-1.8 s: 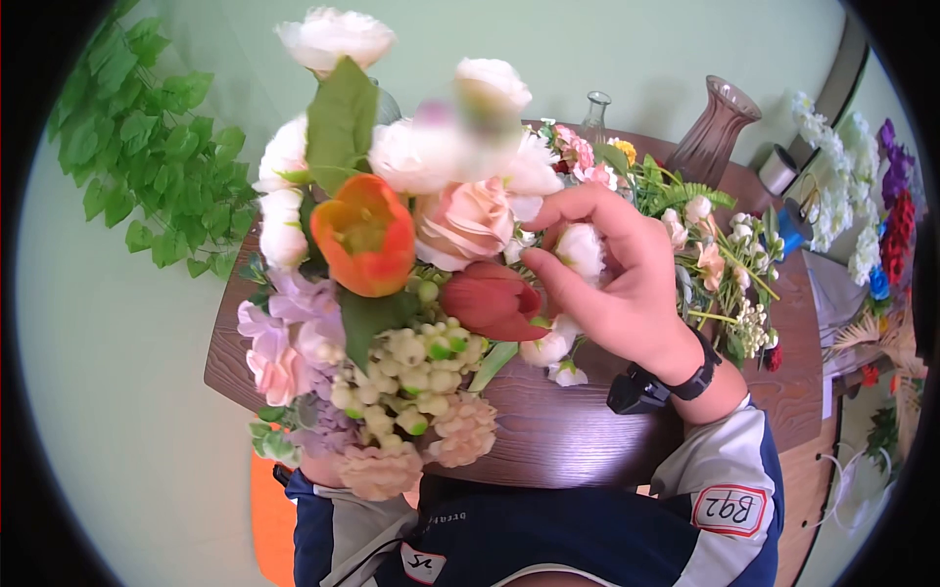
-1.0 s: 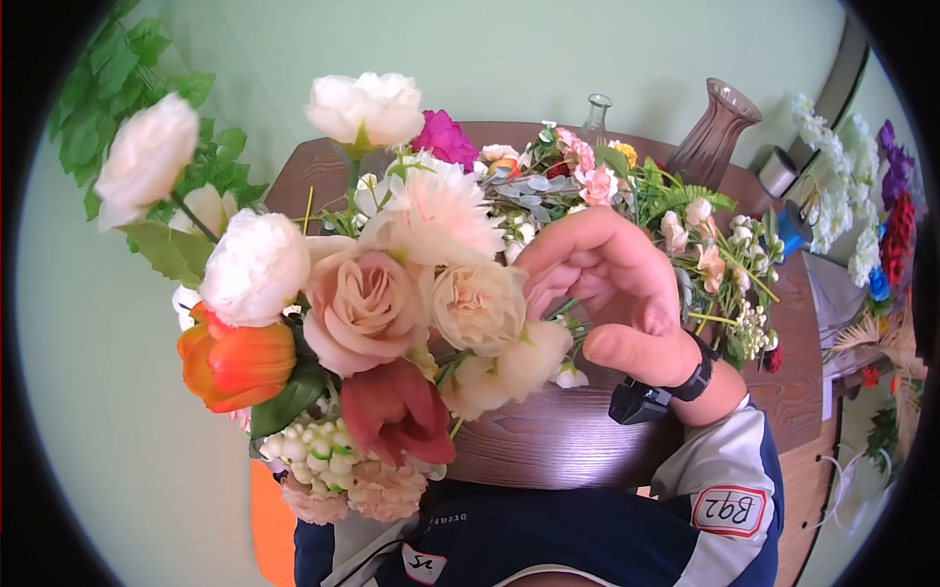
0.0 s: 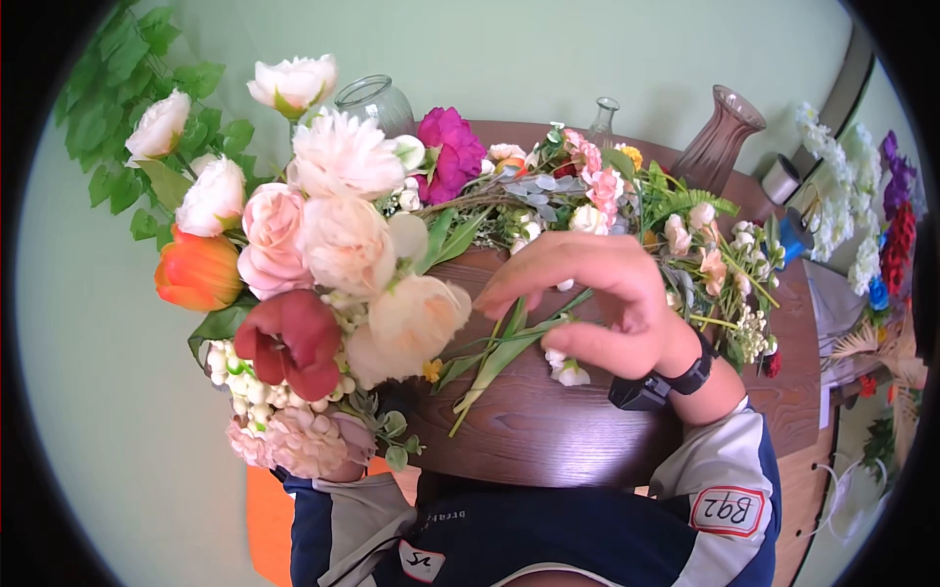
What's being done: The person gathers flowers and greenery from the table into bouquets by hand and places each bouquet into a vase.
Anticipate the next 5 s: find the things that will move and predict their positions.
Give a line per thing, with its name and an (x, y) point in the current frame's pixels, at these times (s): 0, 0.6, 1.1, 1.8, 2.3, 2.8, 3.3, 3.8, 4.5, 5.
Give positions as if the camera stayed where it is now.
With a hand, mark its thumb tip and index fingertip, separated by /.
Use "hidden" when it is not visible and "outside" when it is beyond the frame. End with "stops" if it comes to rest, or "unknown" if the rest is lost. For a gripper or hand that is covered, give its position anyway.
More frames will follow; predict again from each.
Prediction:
mixed bouquet with tulips, roses and white berries: (308, 286) (286, 248) (294, 273) (318, 274) (255, 269) hidden hidden hidden hidden hidden
green fern bunch: (681, 200) (681, 200) (681, 200) (681, 200) (681, 200) (681, 200) (681, 200) (681, 200) (671, 192) (657, 172)
left hand: (374, 258)/(373, 279) (383, 259)/(376, 289) (404, 296)/(404, 322) (425, 311)/(413, 338) (342, 257)/(349, 290) unknown
right hand: (549, 333)/(509, 291) (545, 225)/(543, 225) (447, 369)/(445, 326) (457, 372)/(453, 372) (453, 355)/(449, 321) (485, 329)/(476, 307) (506, 276)/(502, 239) (537, 254)/(547, 215) (641, 211)/(653, 216) (636, 210)/(643, 219)

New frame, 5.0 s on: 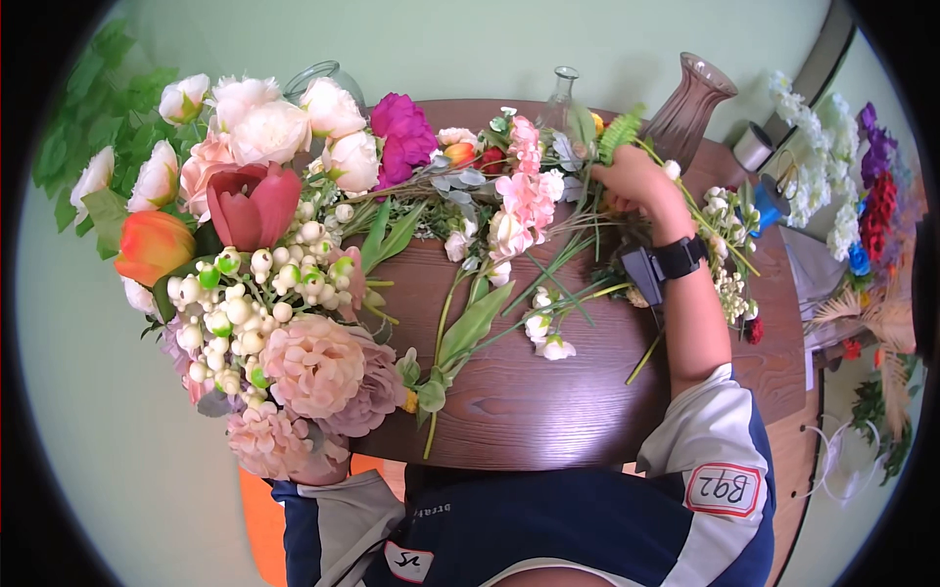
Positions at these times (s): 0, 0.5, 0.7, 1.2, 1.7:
green fern bunch: (624, 139) (635, 77) (662, 37) (687, 42) (583, 69)
yellow flower stem: (593, 122) (605, 38) (646, 57) (680, 91) (448, 199)
right hand: (604, 179)/(612, 188) (595, 125)/(626, 102) (634, 99)/(649, 77) (670, 99)/(674, 63) (615, 121)/(622, 115)

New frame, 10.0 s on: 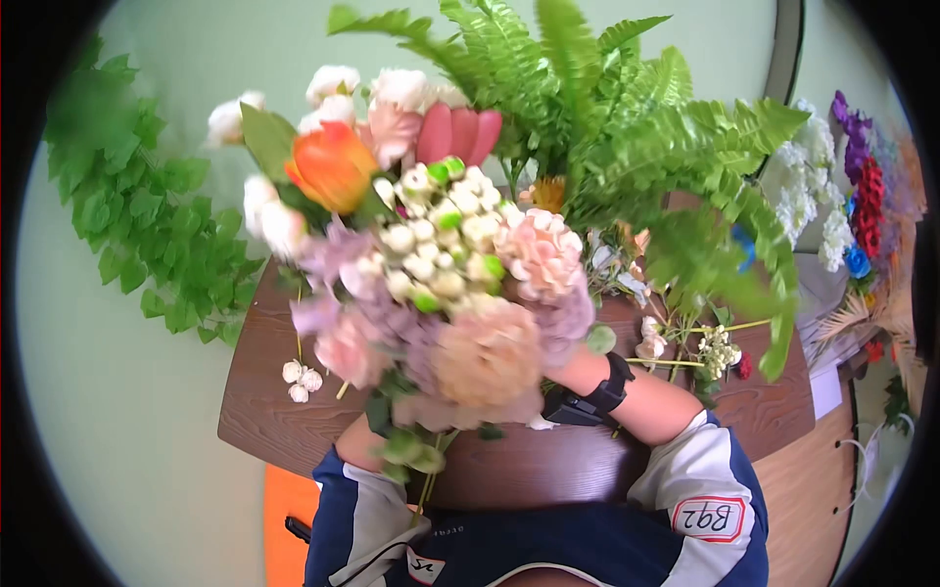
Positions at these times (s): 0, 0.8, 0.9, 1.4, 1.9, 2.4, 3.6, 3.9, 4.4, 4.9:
mixed bouquet with tulips, roses and white berries: (426, 257) (449, 294) (453, 296) (439, 287) (409, 268) (455, 244) (447, 353) (435, 286) (408, 263) (381, 221)
green fern bunch: (632, 140) (599, 182) (606, 191) (621, 212) (609, 169) (590, 126) (493, 161) (459, 113) (348, 129) (332, 122)
left hand: (381, 248)/(391, 251) (404, 272)/(412, 273) (407, 275)/(414, 275) (417, 287)/(423, 287) (415, 283)/(420, 282) (419, 283)/(423, 281) (439, 297)/(440, 294) (438, 304)/(439, 299) (443, 313)/(443, 307) (461, 307)/(449, 318)

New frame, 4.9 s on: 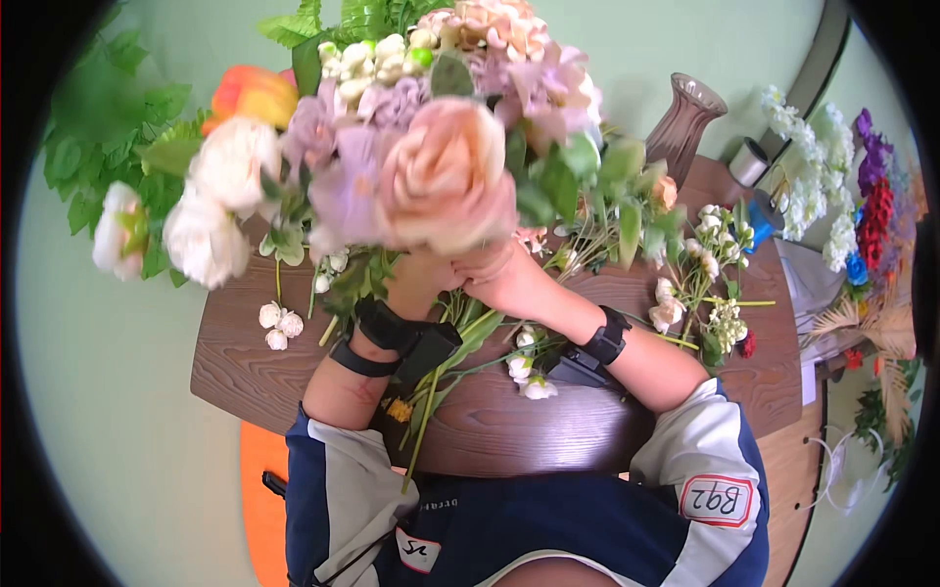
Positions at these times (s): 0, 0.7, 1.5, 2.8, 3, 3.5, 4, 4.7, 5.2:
mixed bouquet with tulips, roses and white berries: (389, 139) (231, 121) (245, 140) (417, 250) (425, 261) (403, 217) (414, 251) (411, 249) (436, 212)
green fern bunch: (345, 22) (267, 25) (125, 69) (442, 46) (445, 50) (363, 29) (452, 59) (434, 51) (464, 33)
pale pink peony stem: hidden (509, 252) (524, 233) (754, 143) (747, 156) (716, 235) (712, 214) (677, 186) (667, 143)
left hand: (477, 244)/(462, 257) (391, 176)/(374, 205) (369, 192)/(378, 196) (391, 199)/(399, 201) (399, 204)/(407, 203) (413, 218)/(416, 207) (433, 227)/(430, 206) (453, 239)/(446, 209) (466, 248)/(454, 215)
right hand: (463, 278)/(452, 260) (456, 357)/(479, 324) (525, 230)/(538, 233) (590, 146)/(590, 142) (588, 144)/(580, 142) (559, 201)/(566, 186) (585, 155)/(592, 134) (551, 198)/(555, 171) (607, 174)/(576, 147)

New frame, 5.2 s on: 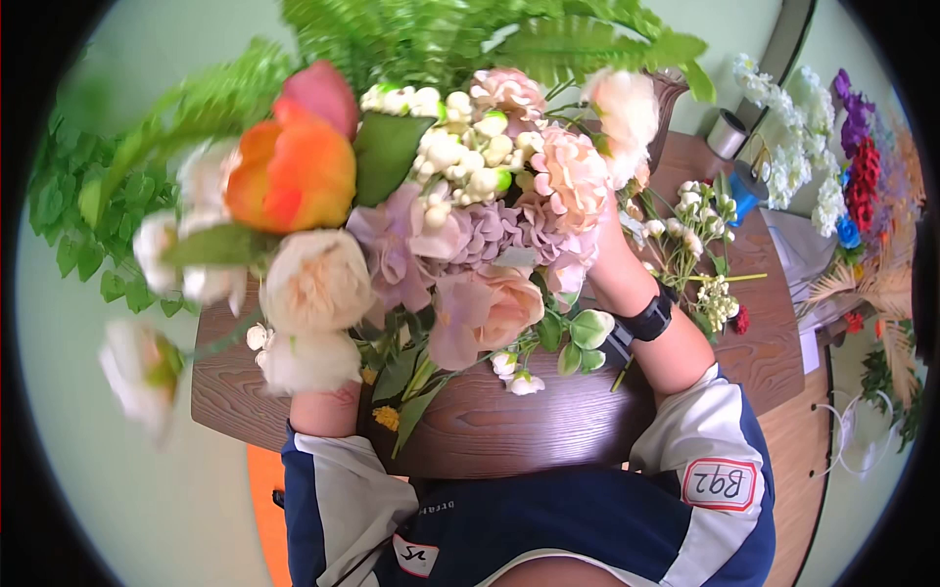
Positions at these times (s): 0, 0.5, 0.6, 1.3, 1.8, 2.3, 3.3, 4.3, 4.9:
mixed bouquet with tulips, roses and white berries: (397, 220) (408, 227) (387, 217) (345, 158) (370, 182) (322, 310) (343, 309) (339, 302) (282, 276)
green fern bunch: (404, 37) (396, 43) (376, 37) (270, 38) (326, 30) (271, 132) (268, 159) (264, 149) (180, 168)
pale pink peony stem: (620, 120) (601, 109) (584, 89) (497, 21) (493, 6) (435, 153) (428, 136) (421, 128) (333, 97)
flower stem with long green leaves: (443, 352) (443, 352) (443, 352) (443, 352) (443, 352) hidden hidden hidden (415, 367)
left hand: (430, 252)/(414, 221) (445, 257)/(427, 222) (447, 257)/(428, 224) (416, 255)/(398, 214) (391, 244)/(371, 205) (342, 264)/(316, 228) (312, 301)/(289, 275) stops
right hand: (564, 161)/(530, 137) (542, 174)/(509, 142) (518, 177)/(512, 153) (433, 300)/(420, 269) (422, 300)/(408, 273) (445, 340)/(405, 301) (430, 346)/(405, 320) (429, 341)/(407, 306) (440, 378)/(414, 343)

